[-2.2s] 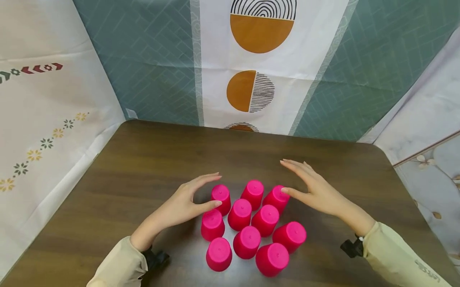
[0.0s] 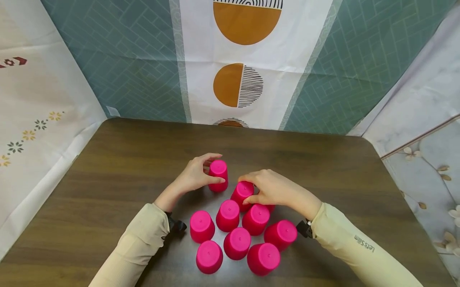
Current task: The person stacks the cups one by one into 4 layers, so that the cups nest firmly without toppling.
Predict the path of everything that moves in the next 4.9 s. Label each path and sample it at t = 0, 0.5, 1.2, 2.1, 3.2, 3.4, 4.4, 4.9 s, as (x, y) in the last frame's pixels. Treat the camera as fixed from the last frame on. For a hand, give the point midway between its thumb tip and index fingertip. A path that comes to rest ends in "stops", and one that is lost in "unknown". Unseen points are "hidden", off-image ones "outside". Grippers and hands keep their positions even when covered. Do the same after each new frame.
pink plastic cup: (242, 195) (242, 195) (240, 196) (239, 180) (229, 179) (228, 179) (226, 182) (237, 186)
pink plastic cup: (202, 226) (202, 226) (202, 226) (202, 226) (199, 224) (199, 224) (199, 223) (193, 211)
left hand: (220, 169) (219, 172) (217, 172) (204, 220) (201, 222) (201, 222) (201, 219) (192, 205)
right hand: (240, 194) (239, 194) (239, 195) (242, 174) (233, 173) (232, 174) (237, 173) (258, 187)

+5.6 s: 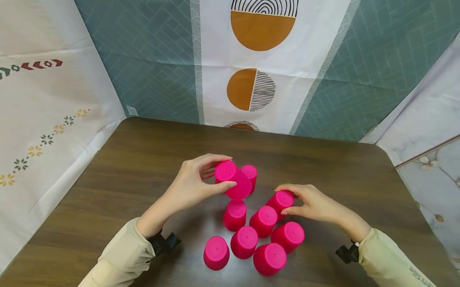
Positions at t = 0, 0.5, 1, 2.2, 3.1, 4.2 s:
pink plastic cup: (233, 179) (266, 168) (273, 164) (270, 181) stops
left hand: (231, 173) (265, 161) (274, 158) (275, 178) stops

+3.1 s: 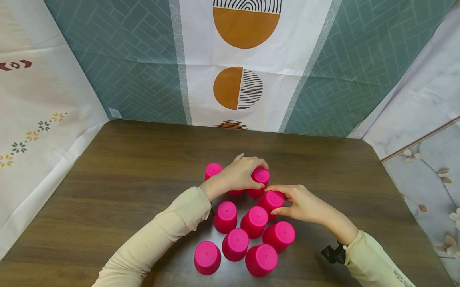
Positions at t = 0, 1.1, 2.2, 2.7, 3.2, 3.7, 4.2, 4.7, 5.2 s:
pink plastic cup: (271, 203) (270, 204) (286, 185) (281, 184) stops
left hand: (263, 178) (261, 178) (226, 214) (220, 216) (220, 219) stops
right hand: (267, 204) (266, 203) (286, 180) (280, 179) (277, 181) (275, 180) (276, 183) (276, 182) (282, 182)

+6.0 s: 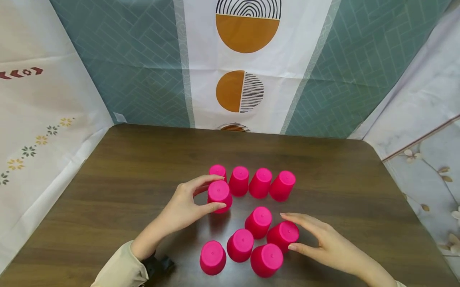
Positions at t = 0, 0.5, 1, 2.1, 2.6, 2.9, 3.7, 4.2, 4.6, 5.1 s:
pink plastic cup: (219, 196) (216, 172) (226, 160) stops
pink plastic cup: (283, 236) (283, 238) (284, 239) (284, 239) (284, 238) (284, 238) (295, 216) (287, 177) (272, 153) (258, 156)
left hand: (222, 193) (216, 166) (223, 150) (229, 151) (230, 153) (228, 155) (215, 220) (217, 252) stops
right hand: (284, 234) (281, 238) (281, 239) (281, 239) (281, 239) (281, 239) (296, 217) (287, 176) (271, 152) (258, 151)

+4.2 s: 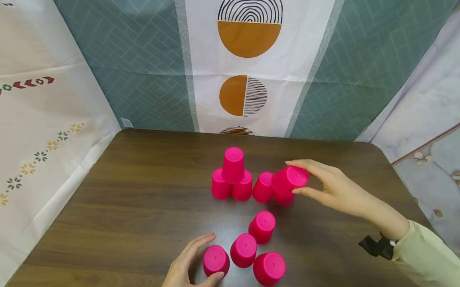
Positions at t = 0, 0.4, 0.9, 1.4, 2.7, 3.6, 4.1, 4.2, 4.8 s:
pink plastic cup: (290, 181) (274, 157) (260, 159) (257, 165) stops
pink plastic cup: (216, 261) (216, 261) (216, 261) (215, 261) (213, 261) (208, 248) (212, 208) (218, 202) (272, 179)
left hand: (219, 257) (220, 254) (219, 257) (219, 258) (216, 261) (209, 242) (214, 205) (220, 199) (284, 181)
right hand: (289, 180) (274, 156) (261, 155) (256, 160) (255, 163) (275, 178) (275, 208) (273, 213) (259, 221)

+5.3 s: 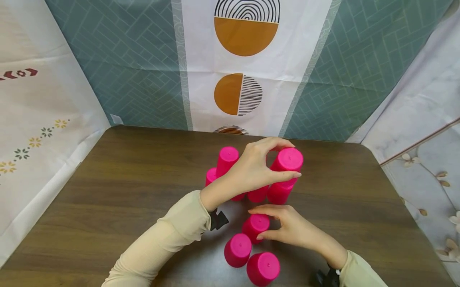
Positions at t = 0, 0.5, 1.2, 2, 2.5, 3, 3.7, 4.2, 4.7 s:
pink plastic cup: (286, 166) (289, 161) (286, 170) (283, 169) (278, 174) stops
pink plastic cup: (256, 227) (256, 227) (256, 228) (257, 228) (256, 228) (263, 229) (286, 203) (287, 157) (277, 140)
left hand: (293, 161) (295, 157) (289, 165) (286, 163) (285, 162) (246, 196) (246, 250) stops

